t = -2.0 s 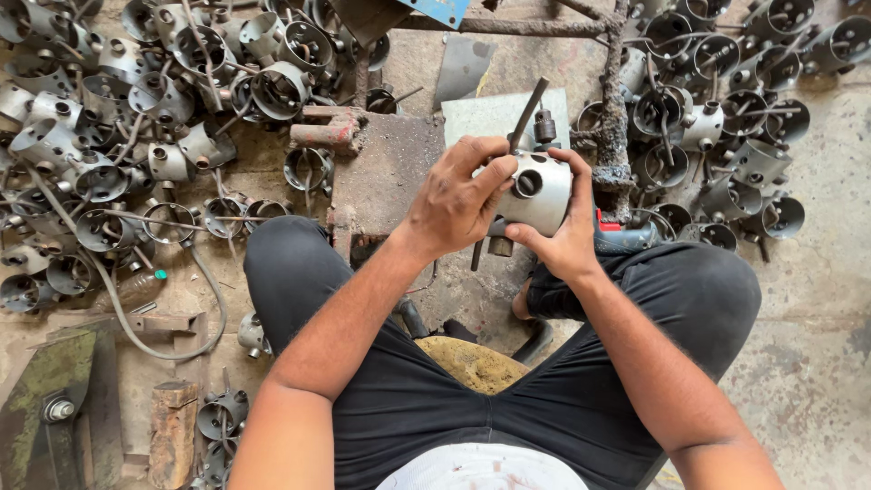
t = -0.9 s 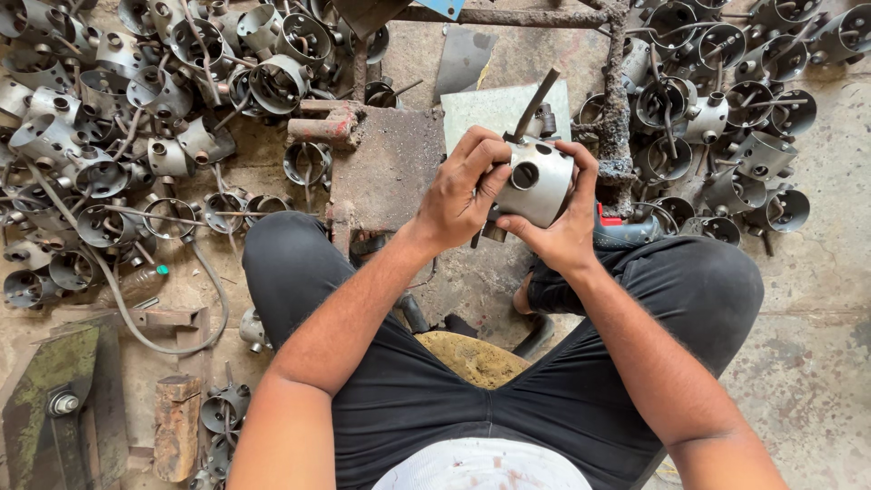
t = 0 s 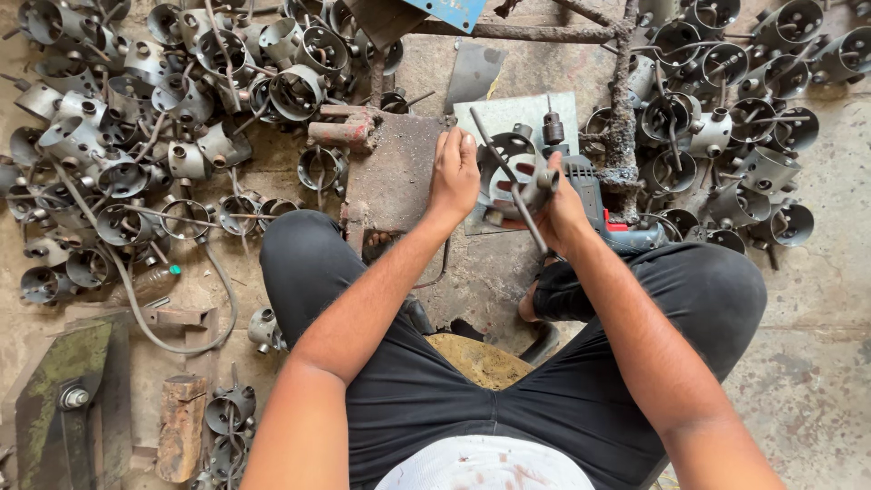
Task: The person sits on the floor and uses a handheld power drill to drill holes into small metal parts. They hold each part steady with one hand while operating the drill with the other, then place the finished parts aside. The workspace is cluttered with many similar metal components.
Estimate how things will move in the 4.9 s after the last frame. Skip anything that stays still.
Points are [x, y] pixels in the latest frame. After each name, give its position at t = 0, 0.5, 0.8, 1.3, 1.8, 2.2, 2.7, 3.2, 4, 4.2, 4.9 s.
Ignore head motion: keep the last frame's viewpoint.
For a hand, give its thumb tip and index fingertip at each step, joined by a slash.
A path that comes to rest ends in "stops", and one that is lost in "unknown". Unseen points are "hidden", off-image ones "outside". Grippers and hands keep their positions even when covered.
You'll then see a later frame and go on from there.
steel cylinder part with rods: [514, 177] [513, 174] [508, 207] [515, 193] [512, 191] [513, 185] [517, 187] [523, 181] stops
left hand: [468, 138]/[470, 152] [491, 161]/[487, 159] [510, 163]/[507, 159] [536, 186]/[533, 174] [542, 181]/[539, 172] [518, 170]/[517, 147] [520, 165]/[518, 139] [524, 161]/[522, 136] stops
right hand: [559, 149]/[514, 166] [538, 176]/[532, 149] [539, 190]/[539, 171] [553, 192]/[560, 154] [556, 191]/[555, 181] [565, 195]/[553, 187] [561, 196]/[551, 184] [559, 195]/[550, 183] [557, 190]/[556, 180] [556, 189]/[559, 179] [553, 197]/[565, 185]

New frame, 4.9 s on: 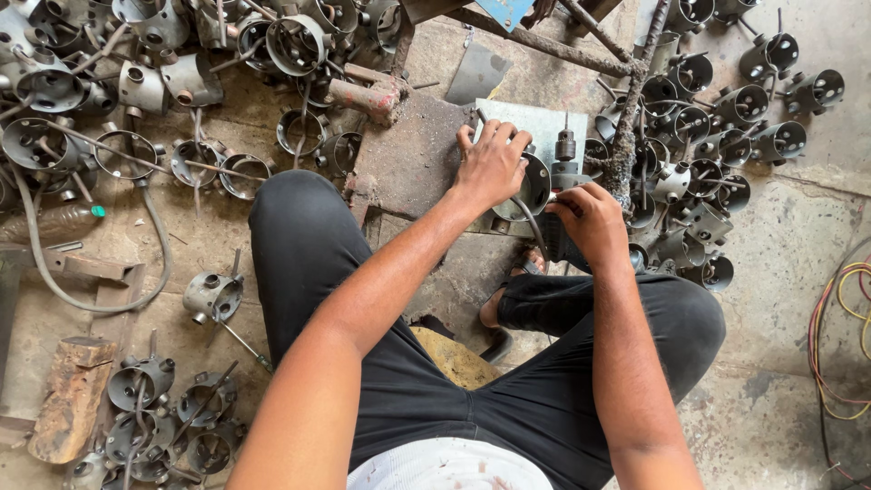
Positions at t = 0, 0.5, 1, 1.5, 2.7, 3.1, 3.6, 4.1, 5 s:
left hand: [522, 164]/[524, 143] [520, 163]/[524, 140] [521, 165]/[525, 140] [514, 168]/[516, 139] [512, 160]/[522, 137] [508, 161]/[521, 137] [512, 160]/[521, 136] [510, 162]/[521, 137] [549, 193]/[570, 177]
right hand: [545, 207]/[558, 198] [557, 199]/[557, 191] [552, 202]/[562, 196] [546, 203]/[549, 193] [548, 200]/[562, 199] [561, 208]/[558, 188] [555, 208]/[555, 186] [555, 201]/[556, 192] [562, 188]/[560, 182]

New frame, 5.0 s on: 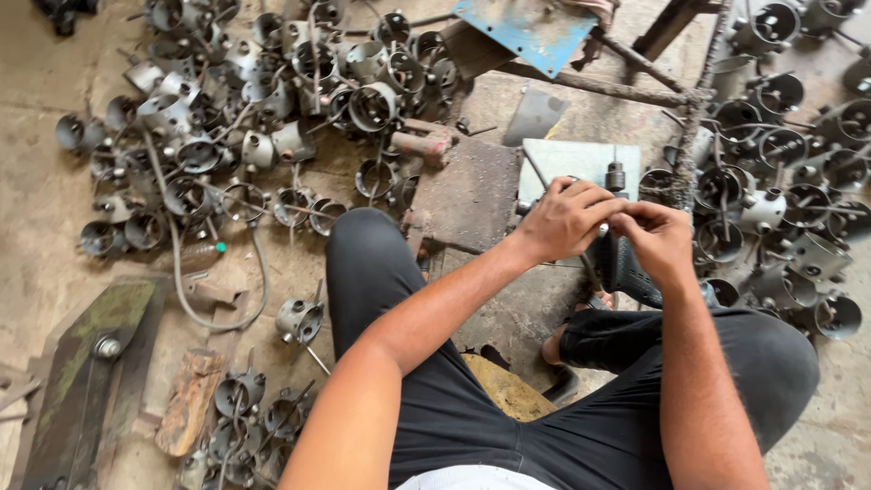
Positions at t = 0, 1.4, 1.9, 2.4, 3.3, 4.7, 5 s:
steel cylinder part with rods: [565, 218] hidden hidden hidden outside stops
steel cylinder part with rods: hidden [333, 300] [361, 273] [373, 275] [474, 148] [604, 195] [604, 195]
dark gray and red power drill: [621, 248] [621, 248] [621, 248] [621, 248] [673, 242] [705, 285] [694, 256]
left hand: [599, 222]/[620, 205] [416, 119]/[393, 112] [366, 275]/[341, 270] [399, 280]/[389, 273] [415, 118]/[417, 104] [694, 259]/[740, 243] [650, 247]/[681, 203]
right hand: [615, 217]/[614, 211] [724, 200]/[726, 197] unknown

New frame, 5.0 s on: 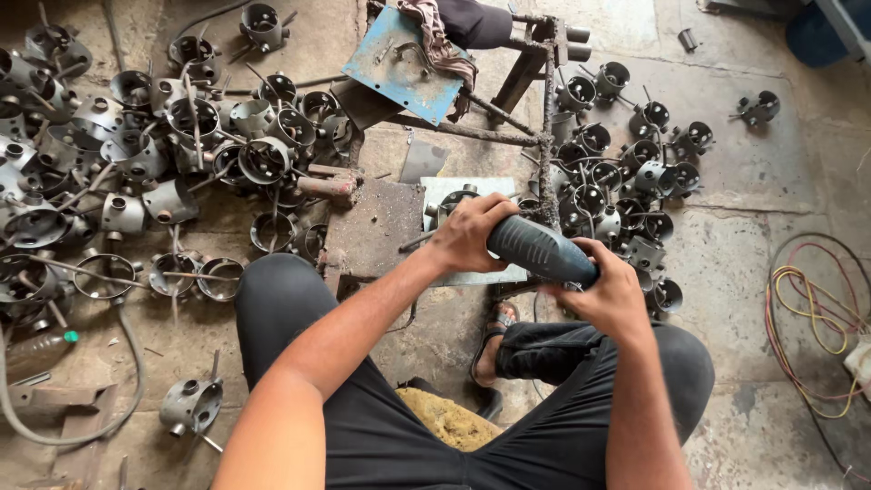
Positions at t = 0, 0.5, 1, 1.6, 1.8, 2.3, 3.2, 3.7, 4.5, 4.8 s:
steel cylinder part with rods: [457, 212] [457, 212] [473, 211] stops
dark gray and red power drill: [535, 246] [533, 244] [592, 214] [589, 238] [588, 239] [586, 229] [560, 178] [556, 177] stops
left hand: [505, 254]/[517, 214] [505, 259]/[526, 209] [506, 237]/[486, 158] [488, 246]/[482, 178] [487, 246]/[481, 178] [485, 248]/[478, 179] stops
right hand: [541, 294]/[569, 239] [536, 289]/[554, 241] [603, 248]/[624, 196] [601, 270]/[619, 218] [604, 271]/[617, 221] [599, 257]/[610, 213] [586, 203]/[582, 165] [585, 201]/[578, 161] stops

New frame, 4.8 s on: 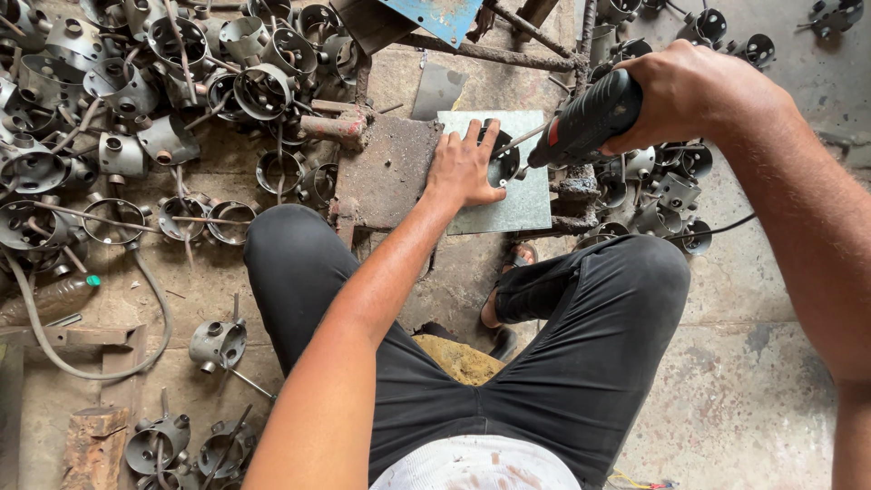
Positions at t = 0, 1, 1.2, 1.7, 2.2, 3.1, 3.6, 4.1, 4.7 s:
steel cylinder part with rods: [493, 158] [492, 157] [489, 155] [471, 153] [471, 153] [485, 160] [487, 153] stops
dark gray and red power drill: [588, 121] [597, 122] [630, 119] [541, 174] [535, 180] [619, 168] [609, 200] stops
left hand: [500, 197]/[489, 118] [497, 195]/[488, 121] [506, 190]/[493, 113] [533, 156]/[531, 122] [540, 173]/[530, 131] [500, 188]/[478, 116] [504, 189]/[487, 123] stops
right hand: [616, 151]/[620, 103] [636, 155]/[623, 104] [651, 158]/[649, 91] [521, 215]/[581, 173] [514, 217]/[573, 183] [626, 202]/[658, 154] [620, 234]/[641, 183] [617, 234]/[637, 180] [618, 234]/[633, 186]

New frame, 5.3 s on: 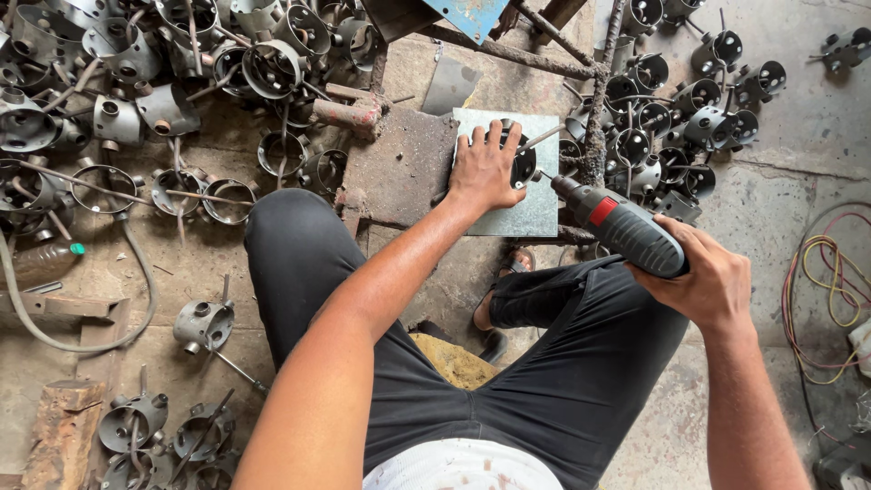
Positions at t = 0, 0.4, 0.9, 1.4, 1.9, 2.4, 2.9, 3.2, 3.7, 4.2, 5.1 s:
dark gray and red power drill: [625, 226] [628, 219] [606, 145] [611, 135] [612, 133] [610, 136] [612, 136] [611, 142] [609, 137] [603, 147] [598, 143]
right hand: [633, 258]/[658, 215] [636, 256]/[659, 203] [629, 189]/[639, 116] [639, 171]/[645, 111] [645, 170]/[642, 102] [642, 173]/[640, 112] [641, 171]/[641, 118] [644, 178]/[636, 120] [640, 173]/[633, 116] [643, 172]/[626, 119] [633, 168]/[626, 117]

